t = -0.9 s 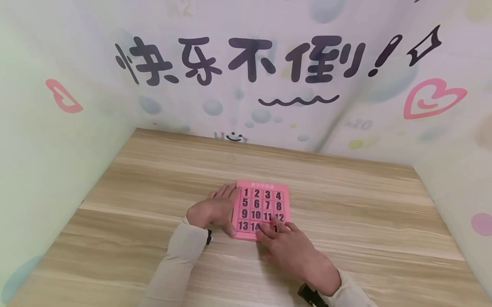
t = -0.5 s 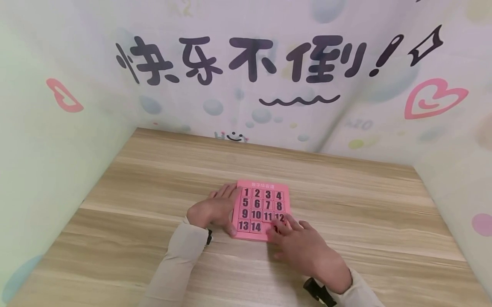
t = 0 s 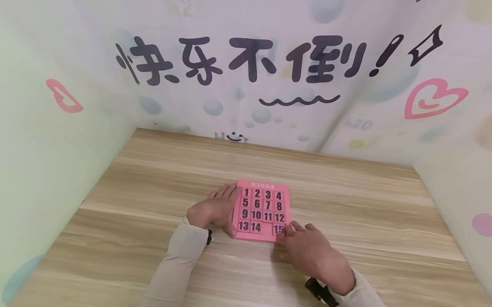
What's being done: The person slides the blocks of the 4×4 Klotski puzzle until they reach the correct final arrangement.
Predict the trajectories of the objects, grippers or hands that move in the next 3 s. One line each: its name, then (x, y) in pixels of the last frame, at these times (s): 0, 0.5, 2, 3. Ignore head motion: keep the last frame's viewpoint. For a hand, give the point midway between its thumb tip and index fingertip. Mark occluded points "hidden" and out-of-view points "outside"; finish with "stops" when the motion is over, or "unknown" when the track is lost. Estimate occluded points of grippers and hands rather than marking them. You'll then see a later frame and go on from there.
pink number 15 tile: (279, 229) (275, 230) (268, 228) (268, 228)

